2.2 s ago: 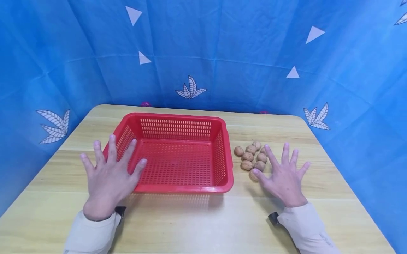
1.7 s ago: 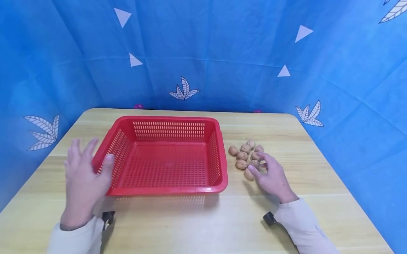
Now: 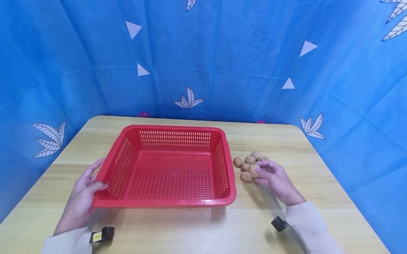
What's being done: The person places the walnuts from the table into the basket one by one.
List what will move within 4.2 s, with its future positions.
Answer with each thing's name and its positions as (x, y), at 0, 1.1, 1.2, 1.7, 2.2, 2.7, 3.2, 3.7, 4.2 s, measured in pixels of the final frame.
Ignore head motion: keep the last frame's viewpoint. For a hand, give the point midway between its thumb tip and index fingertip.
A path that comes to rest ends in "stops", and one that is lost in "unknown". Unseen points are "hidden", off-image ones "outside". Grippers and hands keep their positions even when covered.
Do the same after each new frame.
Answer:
walnut: (254, 171) (235, 146) (233, 145) (224, 141) (212, 138) (198, 138) (195, 154) (198, 164) (199, 166)
right hand: (252, 168) (234, 141) (232, 141) (225, 136) (211, 134) (195, 136) (189, 156) (191, 167) (192, 169)

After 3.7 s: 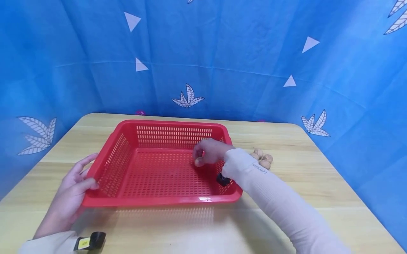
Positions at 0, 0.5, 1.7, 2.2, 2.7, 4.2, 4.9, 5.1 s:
walnut: (199, 162) (200, 164) (207, 165) stops
walnut: (269, 158) (269, 158) (269, 158) (269, 158) (269, 158) (268, 157) (268, 150) (265, 146)
right hand: (192, 165) (194, 167) (216, 117) (242, 127) (258, 135) (263, 155) (264, 146) (262, 143)

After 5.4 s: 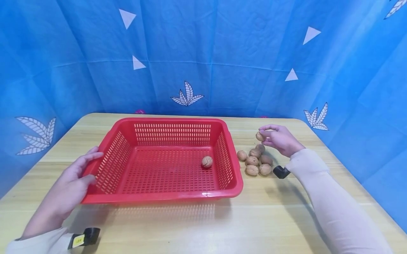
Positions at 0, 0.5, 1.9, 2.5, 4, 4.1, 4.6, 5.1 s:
walnut: (261, 136) (252, 129) (204, 127) (194, 132) (196, 162) stops
right hand: (258, 131) (248, 125) (198, 123) (186, 132) (188, 166) (187, 165) (186, 152) (198, 123)

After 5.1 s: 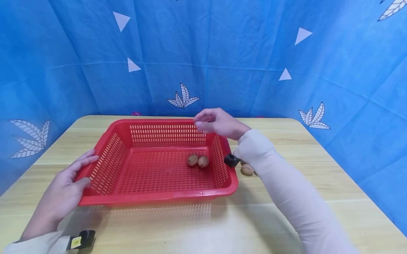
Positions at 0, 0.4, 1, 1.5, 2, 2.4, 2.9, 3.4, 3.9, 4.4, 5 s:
walnut: (256, 148) (256, 148) (256, 148) (256, 147) (254, 143) (248, 134) (233, 126) (221, 123) (208, 121) (195, 118) (187, 138)
right hand: (193, 123) (225, 117) (252, 138) (251, 146) (250, 140) (244, 131) (229, 122) (216, 119) (204, 116) (191, 113) (181, 137)

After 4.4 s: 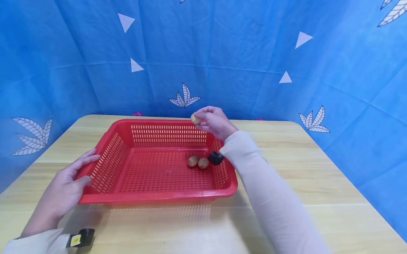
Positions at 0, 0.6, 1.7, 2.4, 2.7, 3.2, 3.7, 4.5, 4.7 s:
walnut: (196, 119) (188, 139) (191, 152) stops
right hand: (192, 114) (182, 138) (179, 155) (176, 143) (179, 132) (214, 121) (249, 137) (256, 156) (257, 155)

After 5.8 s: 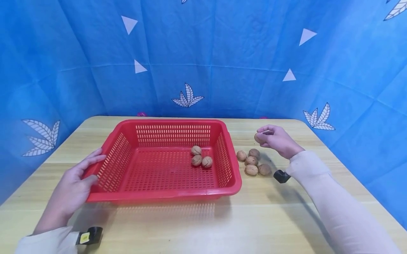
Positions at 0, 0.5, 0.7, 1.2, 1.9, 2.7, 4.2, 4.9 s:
walnut: (259, 138) (248, 129) (243, 128) (231, 126) (213, 125) (190, 126) (183, 164) (184, 169)
right hand: (255, 134) (244, 125) (238, 124) (226, 121) (208, 120) (185, 120) (175, 166) (176, 171)

